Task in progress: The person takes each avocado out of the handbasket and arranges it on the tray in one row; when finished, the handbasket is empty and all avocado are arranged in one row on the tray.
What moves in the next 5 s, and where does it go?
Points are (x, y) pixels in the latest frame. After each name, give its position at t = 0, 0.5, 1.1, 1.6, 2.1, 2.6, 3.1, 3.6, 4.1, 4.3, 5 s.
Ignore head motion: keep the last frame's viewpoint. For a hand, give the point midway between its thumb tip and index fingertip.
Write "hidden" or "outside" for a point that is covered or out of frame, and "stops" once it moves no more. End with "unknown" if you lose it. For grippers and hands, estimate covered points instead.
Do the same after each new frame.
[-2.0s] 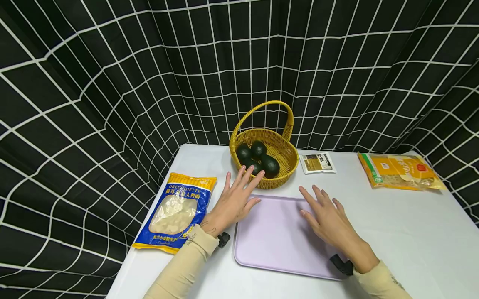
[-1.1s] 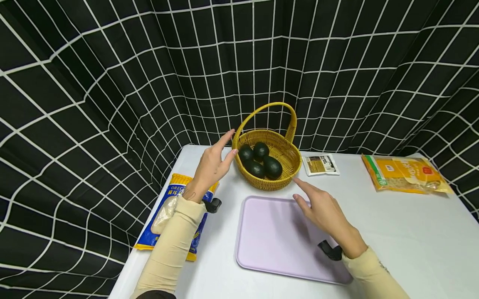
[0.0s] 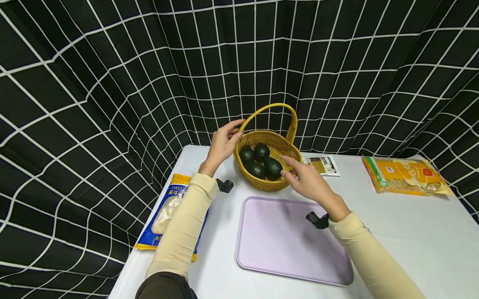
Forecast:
dark green avocado: (273, 169) (273, 169) (273, 169) (270, 168) (270, 167) (272, 164) (272, 158) (271, 163) (265, 177) (263, 183) (256, 202)
right hand: (286, 165) (279, 153) (272, 158) (271, 162) (271, 162) (273, 160) (273, 153) (272, 157) (267, 170) (265, 175) (256, 195)

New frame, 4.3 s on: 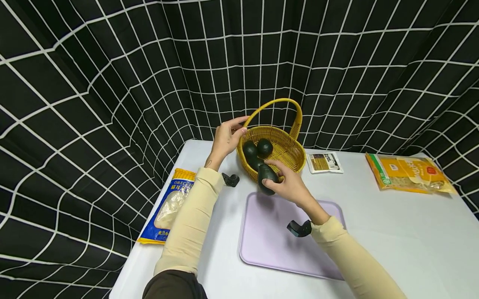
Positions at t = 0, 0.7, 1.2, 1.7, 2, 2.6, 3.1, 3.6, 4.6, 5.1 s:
dark green avocado: (268, 179) (261, 199) (256, 210) (254, 216) (253, 220) (252, 224) stops
right hand: (269, 172) (261, 192) (255, 202) (253, 208) (251, 211) (251, 212) (253, 211) (254, 209) (266, 165) (264, 157)

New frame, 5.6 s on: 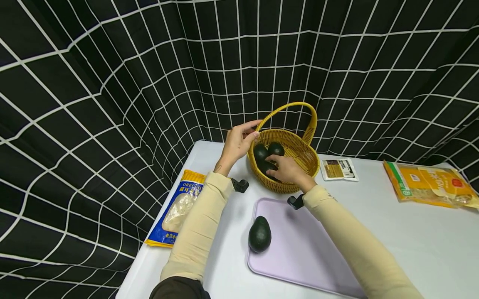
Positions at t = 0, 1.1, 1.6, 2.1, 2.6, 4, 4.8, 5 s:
dark green avocado: (269, 170) (269, 170) (271, 168) (276, 167) (280, 167) (281, 202) (285, 225) (285, 229)
right hand: (271, 166) (270, 167) (272, 164) (276, 163) (281, 161) (283, 195) (286, 217) (285, 221)

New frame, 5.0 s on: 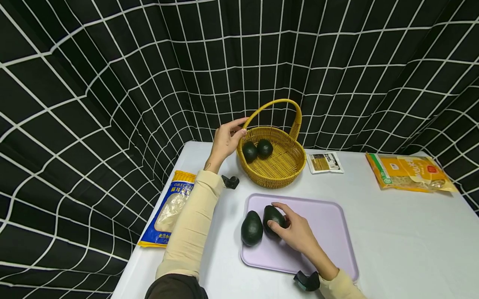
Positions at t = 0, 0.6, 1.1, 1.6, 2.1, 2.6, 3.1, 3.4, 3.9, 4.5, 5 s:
right hand: (274, 214) (275, 220) (276, 223) (278, 223) (280, 222) (286, 215) (293, 197) (293, 187) (291, 167) (286, 153) (282, 144)

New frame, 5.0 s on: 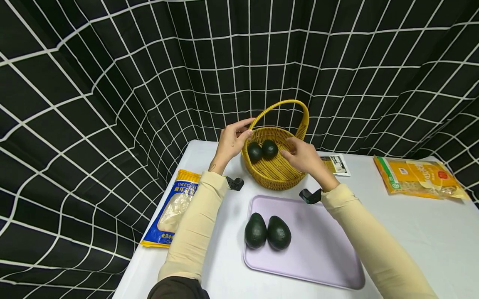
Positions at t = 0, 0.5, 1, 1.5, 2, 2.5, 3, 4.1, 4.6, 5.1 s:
right hand: (288, 146) (282, 141) (279, 139) (277, 140) (272, 141) (271, 143) (270, 143) (272, 137) (274, 138) (278, 141)

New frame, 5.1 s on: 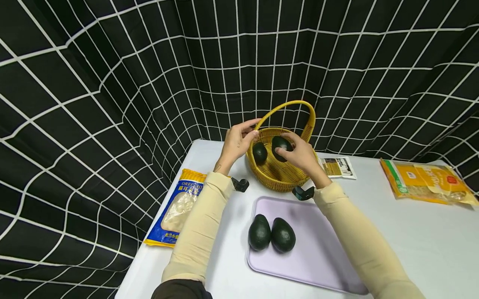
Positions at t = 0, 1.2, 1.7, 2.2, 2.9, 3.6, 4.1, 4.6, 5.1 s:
dark green avocado: (282, 149) (294, 174) (300, 195) (306, 216) (308, 231) (308, 237) stops
right hand: (284, 142) (296, 169) (303, 189) (310, 211) (310, 225) (314, 225) stops

